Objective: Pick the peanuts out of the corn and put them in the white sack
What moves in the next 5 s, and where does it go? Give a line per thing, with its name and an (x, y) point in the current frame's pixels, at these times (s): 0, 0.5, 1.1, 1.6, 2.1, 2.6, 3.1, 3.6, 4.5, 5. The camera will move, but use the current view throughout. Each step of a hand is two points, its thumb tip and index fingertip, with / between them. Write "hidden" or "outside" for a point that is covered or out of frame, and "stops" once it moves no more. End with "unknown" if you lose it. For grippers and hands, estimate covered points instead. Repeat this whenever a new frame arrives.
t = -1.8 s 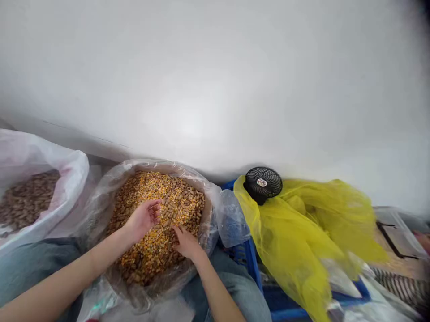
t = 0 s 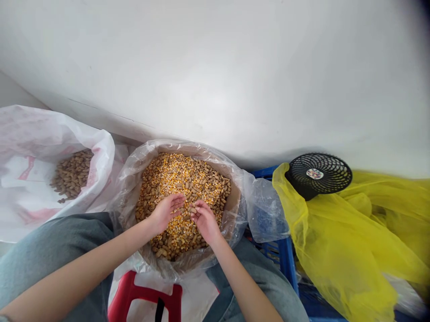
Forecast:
handful of peanuts: (194, 211) (175, 200) (167, 195) (161, 193) (162, 193) (172, 200) (169, 195) (164, 193) (165, 192) (169, 193)
handful of peanuts: hidden hidden hidden hidden hidden hidden hidden hidden (195, 196) (208, 195)
left hand: (180, 197)/(183, 197) (178, 193)/(178, 194) (170, 188)/(172, 189) (164, 185)/(166, 185) (164, 186)/(165, 186) (174, 191)/(176, 190) (171, 186)/(173, 185) (165, 182)/(168, 182) (167, 182)/(170, 181) (170, 184)/(173, 183)
right hand: (197, 208)/(197, 205) (198, 204)/(194, 199) (182, 212)/(177, 204) (181, 213)/(175, 207) (177, 201)/(179, 194) (168, 207)/(165, 197) (194, 190)/(193, 180) (190, 211)/(185, 194) (198, 186)/(196, 187) (212, 184)/(207, 187)

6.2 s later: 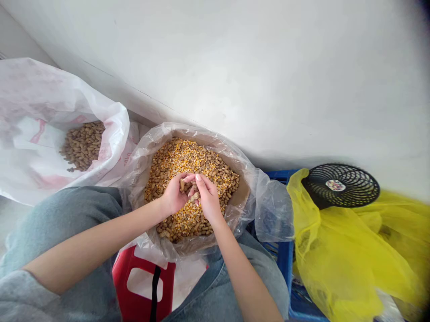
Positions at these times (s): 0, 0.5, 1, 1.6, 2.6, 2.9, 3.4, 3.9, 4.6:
handful of peanuts: (185, 186) (185, 187) (187, 184) (188, 178) (176, 178) (176, 176) (177, 176) (130, 144) hidden
handful of peanuts: hidden hidden hidden hidden hidden hidden (180, 206) (180, 202) (183, 197)
left hand: (189, 175)/(191, 179) (188, 175)/(192, 178) (190, 174)/(193, 176) (187, 178)/(190, 180) (176, 165)/(179, 166) (175, 164)/(179, 166) (179, 163)/(182, 164) (128, 132)/(127, 131) (148, 156)/(157, 158)
right hand: (198, 177)/(186, 178) (200, 176)/(189, 175) (196, 191)/(187, 193) (176, 205)/(169, 201) (158, 231)/(151, 224) (163, 224)/(158, 222) (184, 205)/(183, 197) (185, 201)/(182, 192) (186, 196)/(185, 187)

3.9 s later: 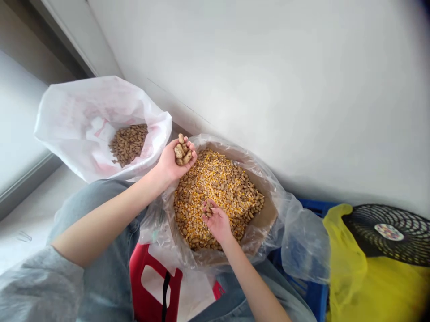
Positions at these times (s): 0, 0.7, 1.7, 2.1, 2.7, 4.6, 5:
handful of peanuts: (208, 210) (212, 206) (235, 209) (240, 211) (230, 206) (224, 201) (225, 197)
left hand: (182, 141)/(184, 139) (190, 163)/(197, 165) (227, 194)/(231, 197) (230, 192)/(234, 195) (228, 192)/(231, 195) (226, 188)/(231, 191) (228, 185)/(233, 188)
right hand: (212, 210)/(210, 201) (215, 206)/(215, 197) (228, 209)/(227, 201) (233, 208)/(231, 201) (227, 209)/(225, 199) unknown

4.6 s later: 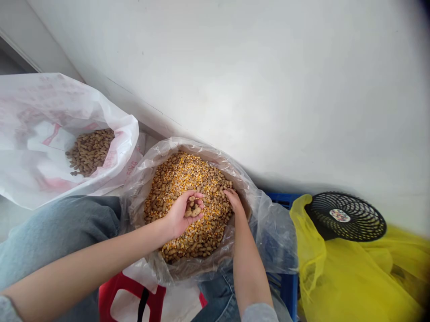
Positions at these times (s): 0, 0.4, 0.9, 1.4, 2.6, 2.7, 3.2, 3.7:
handful of peanuts: (193, 207) (193, 203) (201, 199) (201, 198) (201, 193) stops
handful of peanuts: hidden (213, 201) (228, 225) (223, 222) (224, 217) (224, 217) (223, 218) (222, 219)
left hand: (195, 193)/(200, 196) (196, 190)/(201, 192) (201, 185)/(207, 187) (204, 185)/(209, 186) stops

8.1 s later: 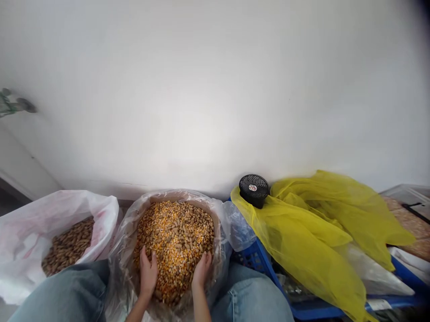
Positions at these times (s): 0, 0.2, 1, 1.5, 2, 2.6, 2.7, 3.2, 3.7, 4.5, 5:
handful of peanuts: hidden hidden hidden hidden hidden hidden hidden hidden (182, 266) (157, 311) (153, 312)
left hand: (154, 252)/(146, 245) (156, 236)/(150, 228) (166, 209)/(165, 203) (177, 208)/(179, 208) (177, 226)/(180, 226) (154, 260)/(156, 253) (156, 265)/(157, 257) (169, 306)/(173, 292) (170, 302)/(171, 293) (154, 292)/(156, 286) (153, 290)/(157, 282)

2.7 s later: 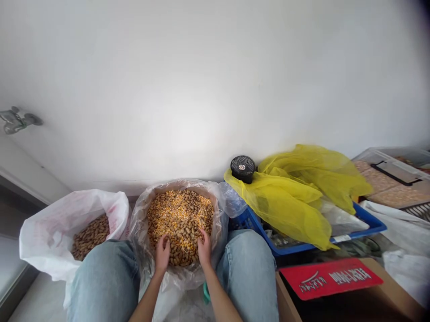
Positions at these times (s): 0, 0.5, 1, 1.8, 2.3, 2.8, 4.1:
handful of peanuts: hidden hidden (189, 238) (174, 268) (171, 268) (171, 265) (172, 262)
left hand: (168, 240)/(168, 235) (182, 266)/(184, 257) (183, 262)/(183, 258) (169, 258)/(170, 253) (168, 257)/(170, 251) (169, 255)/(169, 251) (167, 257)/(166, 253)
right hand: (200, 237)/(200, 229) (193, 241)/(184, 228) (187, 239)/(186, 235) (173, 263)/(172, 254) (170, 261)/(167, 256) (171, 252)/(167, 249) (198, 230)/(194, 228)

